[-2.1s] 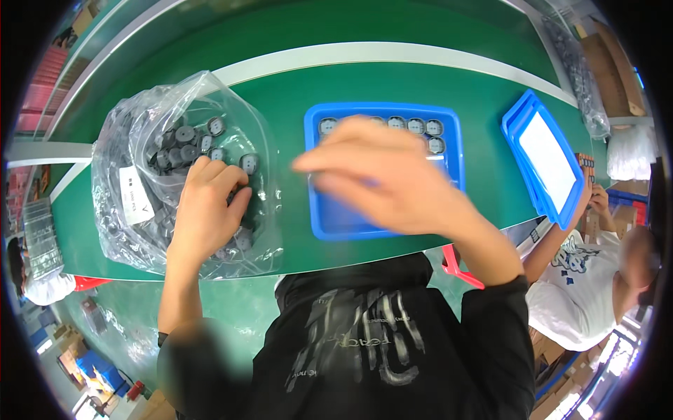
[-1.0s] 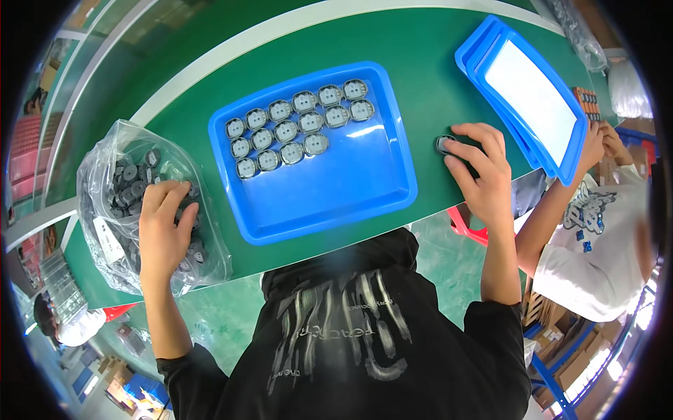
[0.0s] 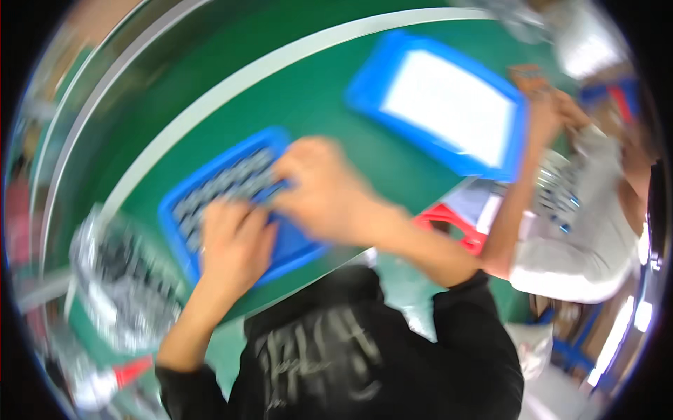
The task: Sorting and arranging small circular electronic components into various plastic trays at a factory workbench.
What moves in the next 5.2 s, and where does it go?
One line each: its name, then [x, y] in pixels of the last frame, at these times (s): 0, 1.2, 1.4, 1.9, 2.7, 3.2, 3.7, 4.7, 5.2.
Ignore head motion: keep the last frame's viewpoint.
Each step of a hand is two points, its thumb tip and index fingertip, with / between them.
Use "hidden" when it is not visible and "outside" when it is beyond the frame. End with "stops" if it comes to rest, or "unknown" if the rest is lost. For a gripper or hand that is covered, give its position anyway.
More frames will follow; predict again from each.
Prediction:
round gray component: hidden hidden hidden hidden hidden hidden [134, 243] [359, 185] [316, 200]
left hand: [267, 229]/[264, 211] [214, 239]/[194, 204] [248, 253]/[207, 196] [233, 240]/[204, 187] [153, 302]/[137, 287] [151, 288]/[138, 270] [134, 282]/[123, 263] [178, 279]/[172, 261] [186, 277]/[179, 267]
right hand: [289, 209]/[285, 204] [293, 196]/[290, 165] [304, 203]/[289, 162] [294, 191]/[278, 147] [263, 280]/[235, 257] [204, 309]/[177, 294] [141, 251]/[133, 247] [363, 201]/[360, 186] [328, 211]/[317, 197]

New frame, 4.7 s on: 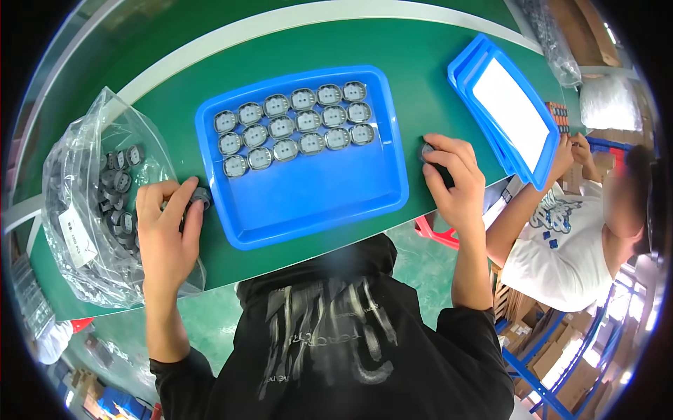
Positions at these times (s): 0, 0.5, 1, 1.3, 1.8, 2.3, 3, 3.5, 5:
round gray component: [427, 152] [414, 152] [277, 182] [271, 175] [268, 179] [264, 184] stops
round gray component: [200, 197] [206, 190] [246, 194] [242, 184] [240, 192] stops
round gray component: hidden hidden hidden hidden hidden [281, 77] [424, 147] [428, 147] [337, 181]
left hand: [191, 207]/[191, 182] [204, 205]/[202, 191] [239, 215]/[244, 201] [239, 204]/[243, 189] [126, 176]/[121, 160] [123, 167]/[121, 159] [120, 148]/[110, 139] [199, 225]/[192, 225] [204, 217]/[202, 197]
right hand: [424, 167]/[430, 153] [418, 165]/[420, 149] [296, 195]/[285, 191] [289, 190]/[277, 185] [155, 178]/[152, 166] [282, 103]/[267, 70] [429, 164]/[432, 151] [431, 164]/[432, 155] [356, 192]/[346, 185]

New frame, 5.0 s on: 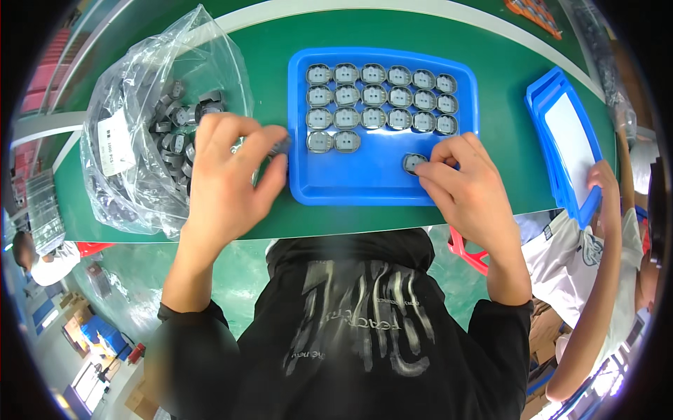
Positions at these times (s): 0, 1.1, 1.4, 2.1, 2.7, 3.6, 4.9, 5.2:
round gray component: [414, 163] [402, 156] [404, 149] [406, 142] stops
round gray component: [279, 144] [386, 158] [382, 145] [377, 141] stops
round gray component: hidden [281, 164] [281, 164] [281, 164] [402, 163] [500, 170] [446, 153] [441, 145]
round gray component: hidden hidden hidden hidden [243, 149] [264, 173] [426, 149] [423, 143]
left hand: [272, 159]/[279, 136] [371, 175]/[376, 166] [376, 163]/[375, 153] [262, 160]/[264, 143] [251, 162]/[237, 160] [272, 183]/[262, 181] [414, 164]/[424, 156] [410, 161]/[422, 149]
right hand: [429, 179]/[423, 169] [413, 171]/[414, 162] [417, 165]/[415, 160] [419, 166]/[418, 152] [293, 181]/[298, 158] [495, 186]/[503, 174] [454, 172]/[453, 164] [452, 163]/[450, 153]

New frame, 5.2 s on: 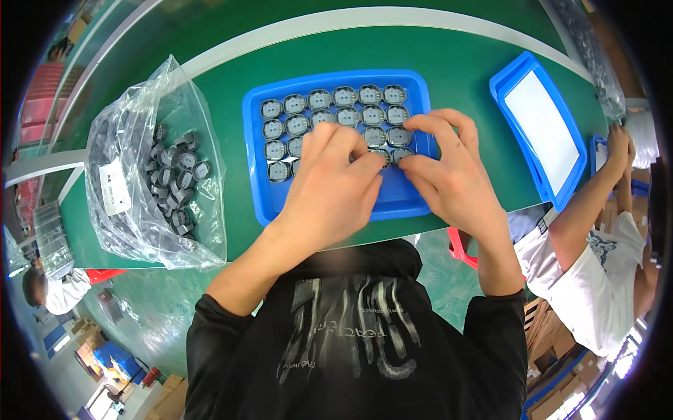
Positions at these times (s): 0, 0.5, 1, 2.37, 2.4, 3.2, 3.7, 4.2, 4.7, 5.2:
round gray component: hidden [209, 171] [208, 151] [306, 197] [306, 195] [303, 193] stops
round gray component: hidden hidden hidden [241, 193] [256, 199] [277, 196] stops
round gray component: hidden hidden hidden hidden hidden [175, 160] [187, 131] [295, 81] [475, 180] [468, 180]
left hand: [370, 178]/[379, 164] [194, 198]/[187, 176] [178, 185]/[168, 171] [238, 205]/[235, 202] [251, 214]/[249, 211] [167, 157]/[163, 142] [160, 166]/[164, 148] [148, 148]/[149, 142] [154, 156]/[153, 147] [228, 200]/[239, 177]
right hand: [416, 173]/[410, 164] [338, 216]/[318, 192] [217, 159]/[194, 142] [333, 205]/[327, 201] [332, 206]/[327, 203] [226, 170]/[211, 156] [193, 134]/[199, 121] [326, 66]/[305, 50] [485, 167]/[489, 154] [473, 186]/[477, 175]

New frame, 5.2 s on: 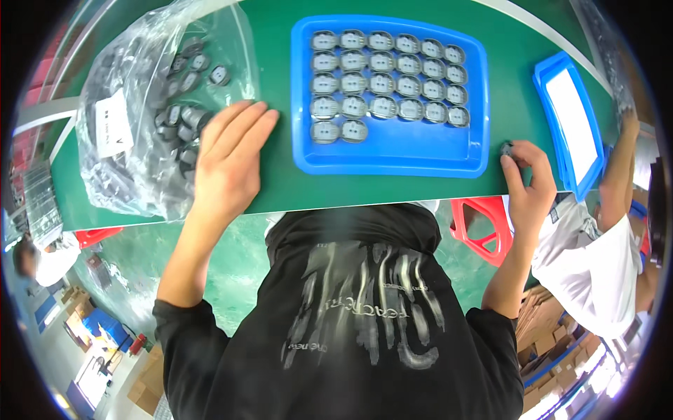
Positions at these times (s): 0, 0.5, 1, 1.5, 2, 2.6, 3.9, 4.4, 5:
round gray component: [507, 150] [501, 147] [505, 147] [413, 144] [395, 131] hidden [405, 133] stops
round gray component: hidden [240, 133] [239, 125] [392, 143] [376, 130] hidden hidden hidden [376, 133]
round gray component: hidden hidden hidden hidden hidden hidden [478, 152] [452, 140] [453, 138]
round gray component: hidden hidden hidden hidden hidden hidden [417, 155] [432, 138] [430, 137]
left hand: [250, 141]/[271, 113] [227, 142]/[233, 112] [233, 143]/[234, 122] [372, 164]/[379, 157] [359, 145]/[366, 139] [190, 91]/[189, 84] [394, 169]/[404, 162] [412, 149]/[425, 137] [272, 126]/[258, 100]
right hand: [507, 158]/[512, 148] [502, 162]/[505, 150] [508, 161]/[510, 148] [427, 159]/[423, 152] [409, 151]/[404, 140] [219, 88]/[217, 75] [478, 168]/[485, 155] [452, 149]/[454, 147] [513, 142]/[518, 136]

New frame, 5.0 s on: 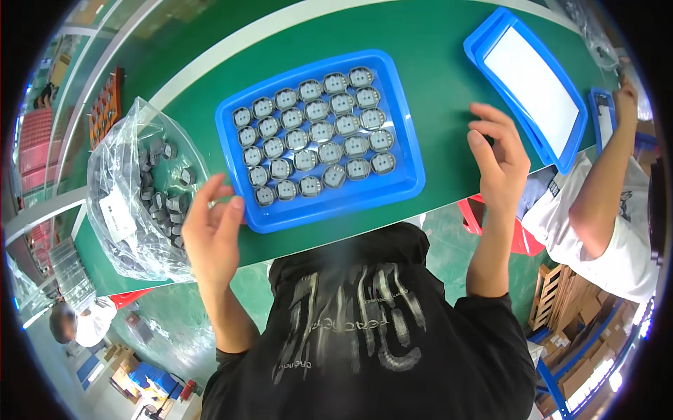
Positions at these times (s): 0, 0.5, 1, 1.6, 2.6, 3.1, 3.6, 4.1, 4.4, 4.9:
blue plastic tray of components: [320, 139] [320, 139] [320, 139] [320, 139] [320, 139] [320, 139] [320, 139] [307, 128] [277, 36] outside
round gray component: [372, 119] [372, 119] [372, 119] [372, 119] [372, 119] [372, 119] [372, 119] [362, 109] [325, 6] hidden
round gray component: [348, 125] [348, 125] [348, 125] [348, 125] [348, 125] [348, 125] [348, 125] [335, 114] [298, 15] hidden
round gray component: [330, 152] [330, 152] [330, 152] [330, 152] [330, 152] [330, 152] [330, 152] [318, 140] [281, 38] hidden
round gray component: [305, 160] [305, 160] [305, 160] [305, 160] [305, 160] [305, 160] [305, 160] [291, 149] [254, 50] hidden
round gray component: [381, 140] [381, 140] [381, 140] [381, 140] [381, 140] [381, 140] [381, 140] [372, 131] [334, 22] hidden
round gray component: [356, 146] [356, 146] [356, 146] [356, 146] [356, 146] [356, 146] [356, 146] [344, 134] [307, 30] hidden
round gray component: [286, 190] [286, 190] [286, 190] [286, 190] [286, 190] [286, 190] [286, 190] [271, 175] [233, 81] hidden
round gray component: [264, 195] [264, 195] [264, 195] [264, 195] [264, 195] [264, 195] [264, 195] [249, 183] [213, 92] hidden
round gray component: [334, 175] [333, 176] [330, 177] [327, 177] [327, 177] [327, 177] [327, 177] [319, 163] [280, 56] hidden
round gray component: [310, 185] [310, 185] [310, 185] [310, 185] [310, 185] [310, 185] [310, 185] [293, 170] [255, 69] hidden
round gray component: [383, 163] [383, 163] [383, 163] [383, 163] [383, 163] [383, 163] [383, 163] [372, 154] [337, 39] hidden
round gray component: [359, 168] [359, 168] [359, 168] [359, 168] [359, 168] [359, 168] [359, 168] [348, 161] [308, 50] hidden
left hand: [233, 196]/[219, 175] [242, 190]/[215, 165] [299, 202]/[295, 162] [293, 206]/[288, 162] [278, 194]/[273, 171] [276, 197]/[270, 168] [233, 195]/[224, 170] [228, 169]/[226, 157] [199, 82]/[201, 75] [196, 16]/[196, 17]
right hand: [467, 137]/[471, 128] [354, 192]/[353, 183] [344, 185]/[356, 183] [369, 176]/[370, 161] [445, 139]/[446, 133] [445, 141]/[449, 135] [436, 147]/[441, 142] [436, 147]/[441, 142] [487, 153]/[494, 145] [539, 149]/[571, 136]

